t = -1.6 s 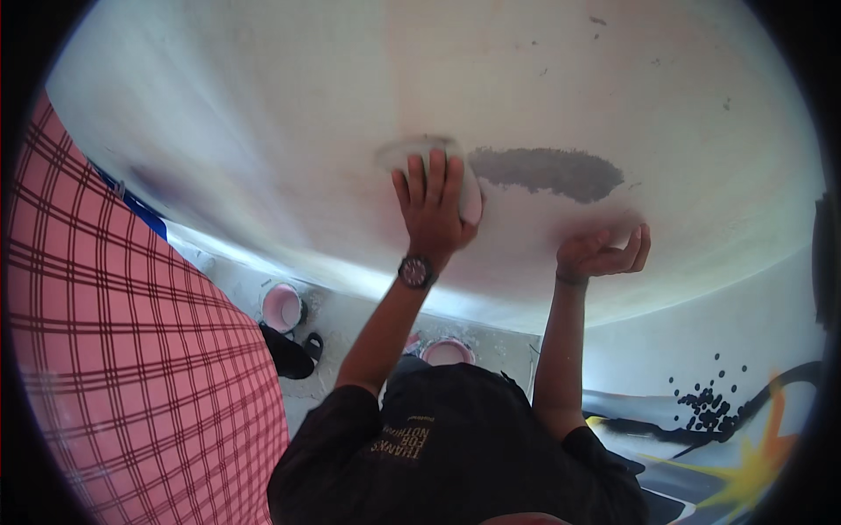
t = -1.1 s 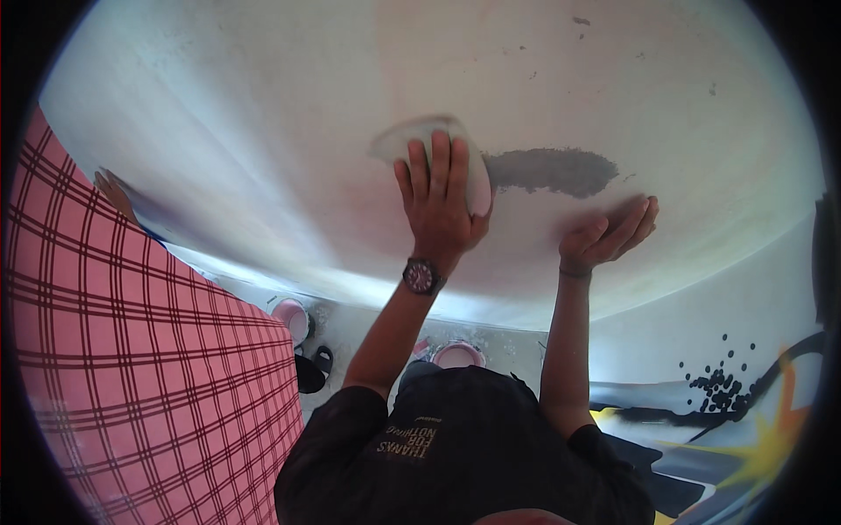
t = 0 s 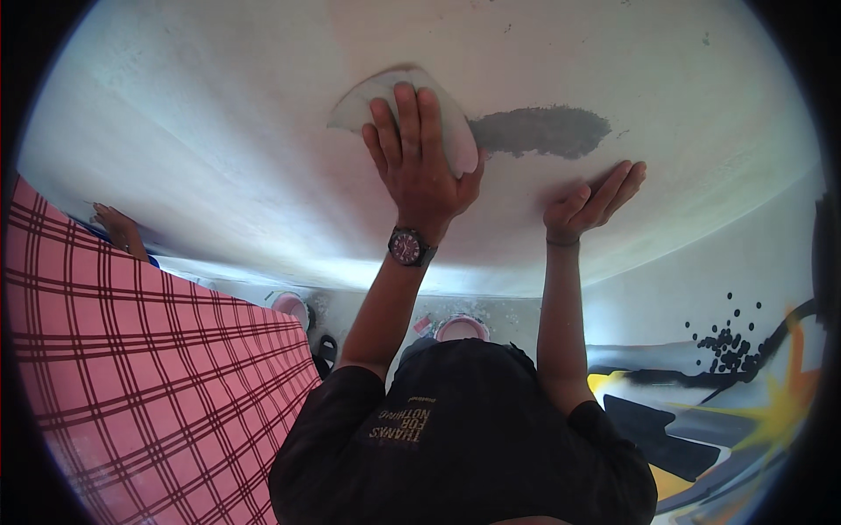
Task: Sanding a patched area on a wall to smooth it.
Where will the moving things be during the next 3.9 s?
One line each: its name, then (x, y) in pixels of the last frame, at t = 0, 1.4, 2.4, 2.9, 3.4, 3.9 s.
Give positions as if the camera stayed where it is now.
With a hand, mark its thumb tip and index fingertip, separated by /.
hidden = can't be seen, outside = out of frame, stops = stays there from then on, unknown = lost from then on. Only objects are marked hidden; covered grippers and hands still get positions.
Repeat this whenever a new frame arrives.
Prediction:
pale gray sandpaper sheet: (406, 119) (383, 155) (374, 121) (407, 145) (430, 194) (423, 179)
left hand: (482, 147)/(421, 96) (446, 169)/(390, 133) (477, 146)/(374, 96) (487, 165)/(410, 115) (487, 199)/(434, 164) (486, 189)/(427, 151)
right hand: (589, 188)/(628, 161) (569, 182)/(611, 150) (578, 186)/(619, 156) unknown

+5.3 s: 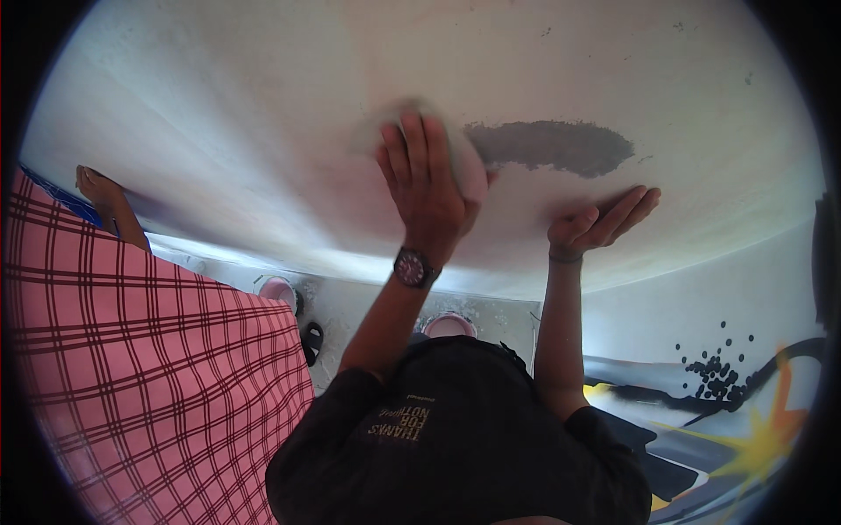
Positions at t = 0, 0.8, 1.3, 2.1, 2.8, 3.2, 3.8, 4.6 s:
pale gray sandpaper sheet: (424, 148) (424, 111) (428, 125) (373, 118) (372, 156) (330, 109) (297, 80) (407, 192)
left hand: (494, 171)/(423, 121) (518, 154)/(438, 82) (507, 165)/(444, 100) (467, 150)/(379, 90) (439, 172)/(369, 133) (435, 135)/(327, 80) (421, 120)/(298, 51) (472, 208)/(384, 164)

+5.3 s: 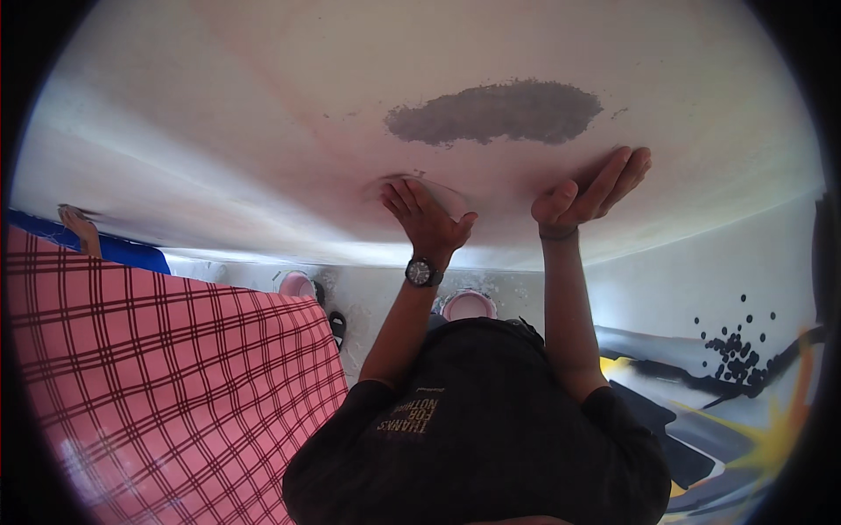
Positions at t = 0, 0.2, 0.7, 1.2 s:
pale gray sandpaper sheet: (415, 198) (336, 130) (378, 139) (383, 159)
left hand: (479, 212)/(400, 174) (461, 165)/(324, 111) (490, 172)/(362, 118) (478, 178)/(355, 149)

